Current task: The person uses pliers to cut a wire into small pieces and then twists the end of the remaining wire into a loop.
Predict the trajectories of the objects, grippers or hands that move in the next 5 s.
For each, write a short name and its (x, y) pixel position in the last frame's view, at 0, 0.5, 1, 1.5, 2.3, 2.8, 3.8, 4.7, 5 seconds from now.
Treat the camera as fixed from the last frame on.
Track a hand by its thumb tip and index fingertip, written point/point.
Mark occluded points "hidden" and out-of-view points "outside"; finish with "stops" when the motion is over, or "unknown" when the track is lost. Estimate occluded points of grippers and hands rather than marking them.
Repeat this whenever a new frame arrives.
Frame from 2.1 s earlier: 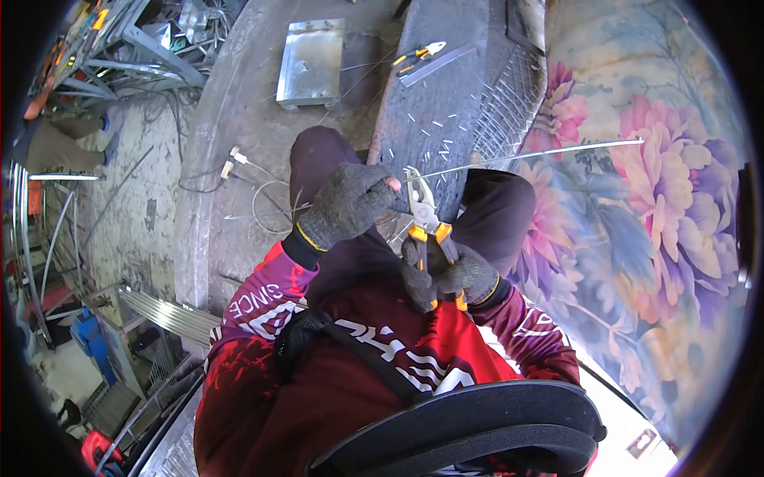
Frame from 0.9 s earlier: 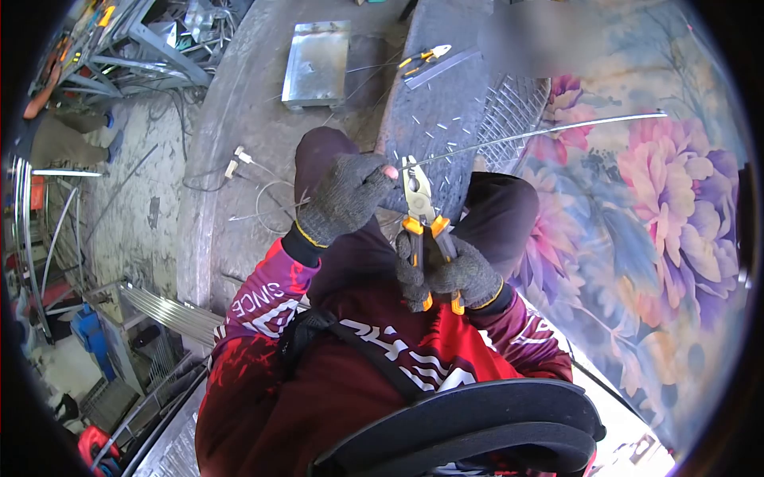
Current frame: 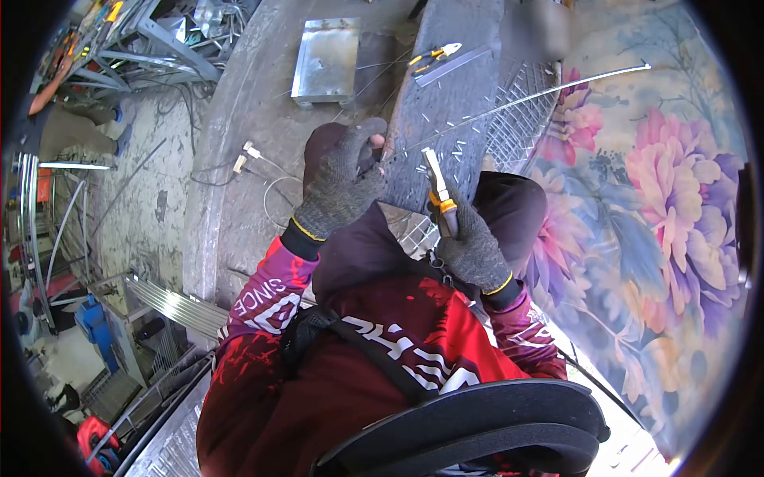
large pliers with orange and black handles: (443, 199) (426, 214) (442, 220) (439, 224) (438, 224) (436, 223) (439, 223) (454, 189) (442, 193)
long thin metal wire: (477, 117) (483, 133) (504, 160) (493, 179) (493, 179) (491, 179) (500, 168) (490, 140) (476, 114)
left hand: (383, 168)/(382, 128) (374, 184)/(375, 168) (398, 186)/(394, 180) (389, 193)/(388, 182) (388, 194)/(389, 184) (390, 193)/(388, 185) (392, 195)/(390, 185) (389, 180)/(395, 163) (372, 169)/(375, 150)
right hand: (444, 239)/(438, 195) (430, 256)/(410, 214) (444, 269)/(422, 222) (436, 257)/(422, 221) (450, 282)/(417, 230) (444, 286)/(412, 225) (428, 255)/(431, 205) (446, 226)/(443, 181) (447, 229)/(442, 175)

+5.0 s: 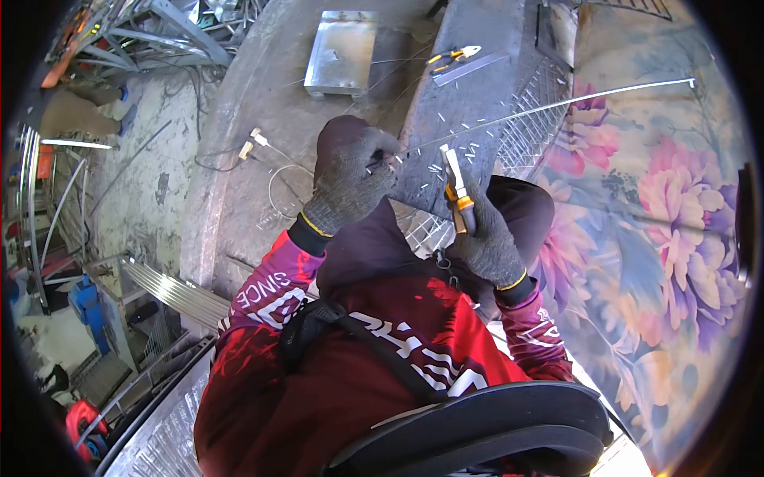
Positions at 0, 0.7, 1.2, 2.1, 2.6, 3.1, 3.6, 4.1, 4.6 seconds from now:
large pliers with orange and black handles: (458, 196) (443, 198) (463, 186) (443, 220) (440, 227) (442, 225) (443, 230) (436, 240) (451, 203)
long thin metal wire: (501, 119) (496, 131) (500, 115) (506, 173) (503, 189) (502, 189) (505, 198) (510, 205) (505, 108)
left hand: (391, 166)/(395, 146) (384, 178)/(389, 158) (383, 166)/(387, 156) (404, 197)/(407, 179) (392, 199)/(389, 190) (393, 199)/(389, 193) (399, 198)/(396, 191) (406, 199)/(398, 194) (389, 175)/(395, 147)
right hand: (461, 232)/(460, 178) (463, 223)/(445, 172) (476, 207)/(466, 162) (442, 249)/(430, 211) (441, 259)/(424, 224) (439, 262)/(420, 229) (435, 254)/(426, 214) (450, 304)/(408, 253) (455, 236)/(436, 198)

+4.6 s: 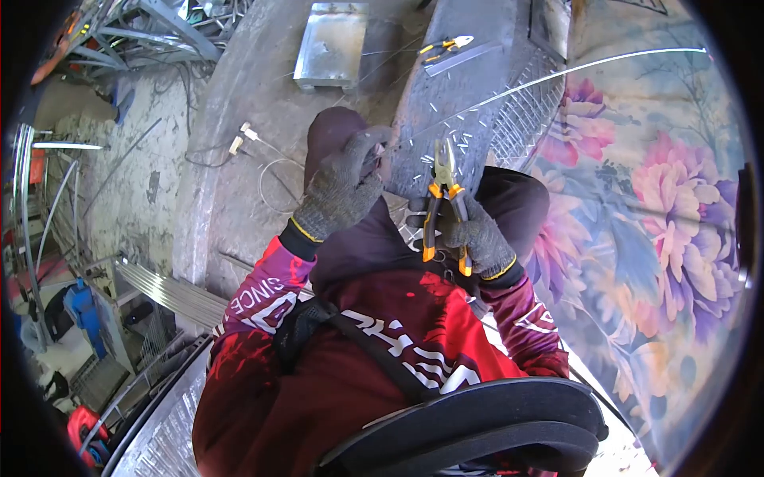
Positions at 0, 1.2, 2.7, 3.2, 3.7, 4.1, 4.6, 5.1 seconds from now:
large pliers with orange and black handles: (445, 193) (430, 210) (433, 208) (430, 210) (432, 209) stops
long thin metal wire: (499, 97) (495, 162) (497, 169) (497, 177) (502, 175) (505, 174) (507, 163) (505, 171)
left hand: (382, 166)/(388, 137) (380, 169)/(394, 153) (386, 175)/(397, 157) (389, 185)/(388, 174) (393, 184)/(393, 172) (395, 184)/(396, 173) (392, 180)/(390, 169) (389, 180)/(387, 172)
right hand: (450, 227)/(429, 189) (439, 258)/(411, 206) (433, 260)/(413, 196) (423, 253)/(412, 200) (425, 249)/(409, 200) (424, 253)/(416, 194) (422, 245)/(408, 200) (426, 240)/(412, 199)

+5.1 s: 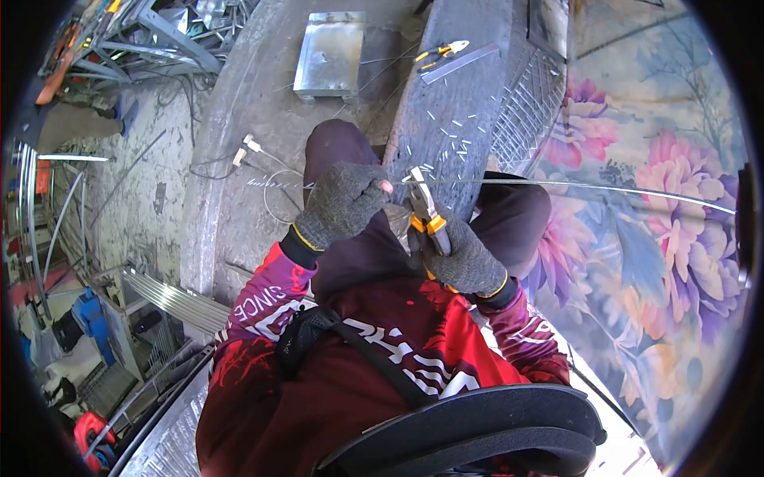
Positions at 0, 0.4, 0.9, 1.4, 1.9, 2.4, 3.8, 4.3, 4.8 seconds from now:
large pliers with orange and black handles: (427, 217) (417, 229) (454, 199) (449, 199) (500, 184) (471, 224) (469, 233) (458, 215) (470, 220)
long thin metal wire: (501, 181) (494, 187) (509, 126) (504, 139) (519, 125) (557, 151) (536, 194) (537, 187) (543, 175)
left hand: (385, 194)/(383, 185) (387, 192)/(384, 183) (384, 172)/(392, 139) (384, 177)/(390, 142) (403, 181)/(412, 163) (435, 171)/(425, 163) (432, 197)/(431, 183) (430, 185)/(427, 173) (437, 185)/(430, 176)
right hand: (422, 253)/(407, 212) (433, 285)/(394, 238) (449, 246)/(441, 193) (461, 225)/(457, 172) (491, 221)/(498, 164) (468, 275)/(454, 224) (472, 290)/(444, 250) (443, 247)/(443, 206) (473, 279)/(449, 236)

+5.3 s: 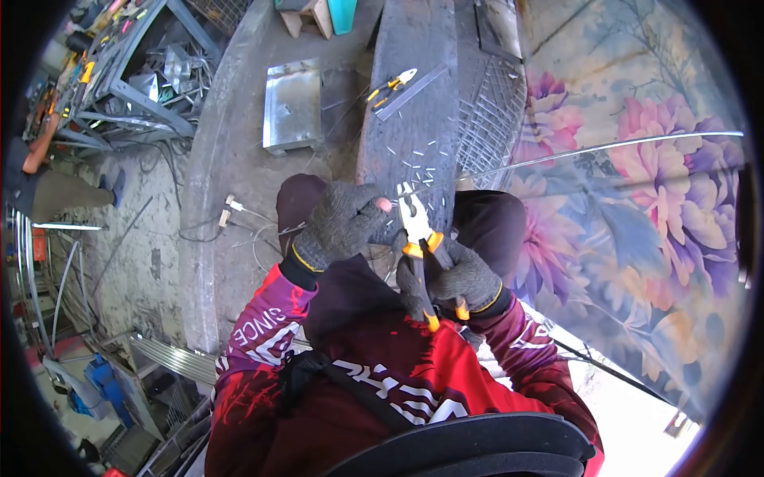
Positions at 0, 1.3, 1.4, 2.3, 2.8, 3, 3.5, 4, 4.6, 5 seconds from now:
large pliers with orange and black handles: (421, 240) (396, 243) (396, 240) (399, 239) (405, 242) (402, 245) (403, 255) (406, 248) (407, 234) (420, 222)
long thin metal wire: (492, 171) (468, 146) (476, 150) (474, 179) (477, 196) (471, 196) (468, 202) (471, 206) (462, 153) (467, 157)
left hand: (390, 210)/(378, 209) (356, 197)/(355, 187) (358, 197)/(356, 189) (359, 215)/(356, 205) (364, 222)/(358, 211) (363, 220)/(357, 211) (360, 224)/(357, 215) (368, 223)/(364, 219) (354, 204)/(357, 195) (363, 201)/(370, 172)
right hand: (433, 291)/(400, 247) (407, 292)/(379, 249) (407, 291)/(378, 245) (405, 290)/(382, 246) (410, 291)/(388, 252) (409, 290)/(388, 255) (418, 311)/(386, 275) (405, 283)/(390, 245) (412, 282)/(388, 240) (423, 258)/(409, 223)

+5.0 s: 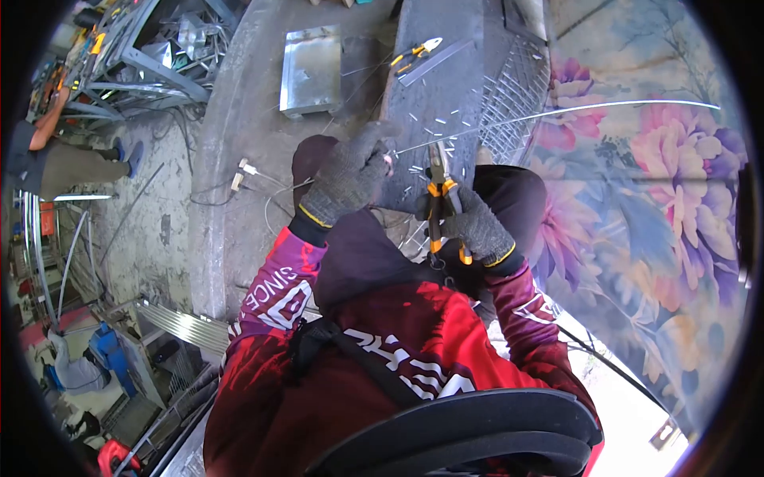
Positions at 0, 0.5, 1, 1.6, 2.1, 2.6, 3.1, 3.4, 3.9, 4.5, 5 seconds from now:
large pliers with orange and black handles: (442, 188) (406, 210) (408, 209) (424, 206) (431, 206) (431, 213) (428, 216) (434, 212) (436, 217) stops
long thin metal wire: (495, 124) (485, 136) (485, 141) (485, 147) (497, 143) (497, 163) (497, 161) (498, 168) (500, 174) (500, 181) (497, 181)
left hand: (386, 161)/(395, 132) (378, 165)/(376, 125) (369, 167)/(370, 145) (374, 168)/(372, 153) (384, 164)/(380, 163) (392, 177)/(386, 167) (391, 177)/(379, 179) (389, 179)/(381, 178) (389, 182)/(380, 178) (393, 186)/(385, 180) (393, 188)/(386, 181)
right hand: (443, 226)/(430, 189) (415, 254)/(391, 211) (421, 257)/(397, 220) (428, 260)/(402, 212) (431, 254)/(414, 204) (429, 268)/(411, 217) (432, 278)/(404, 228) (432, 267)/(410, 202) (433, 268)/(415, 216) (430, 255)/(418, 212) (427, 270)/(411, 217)

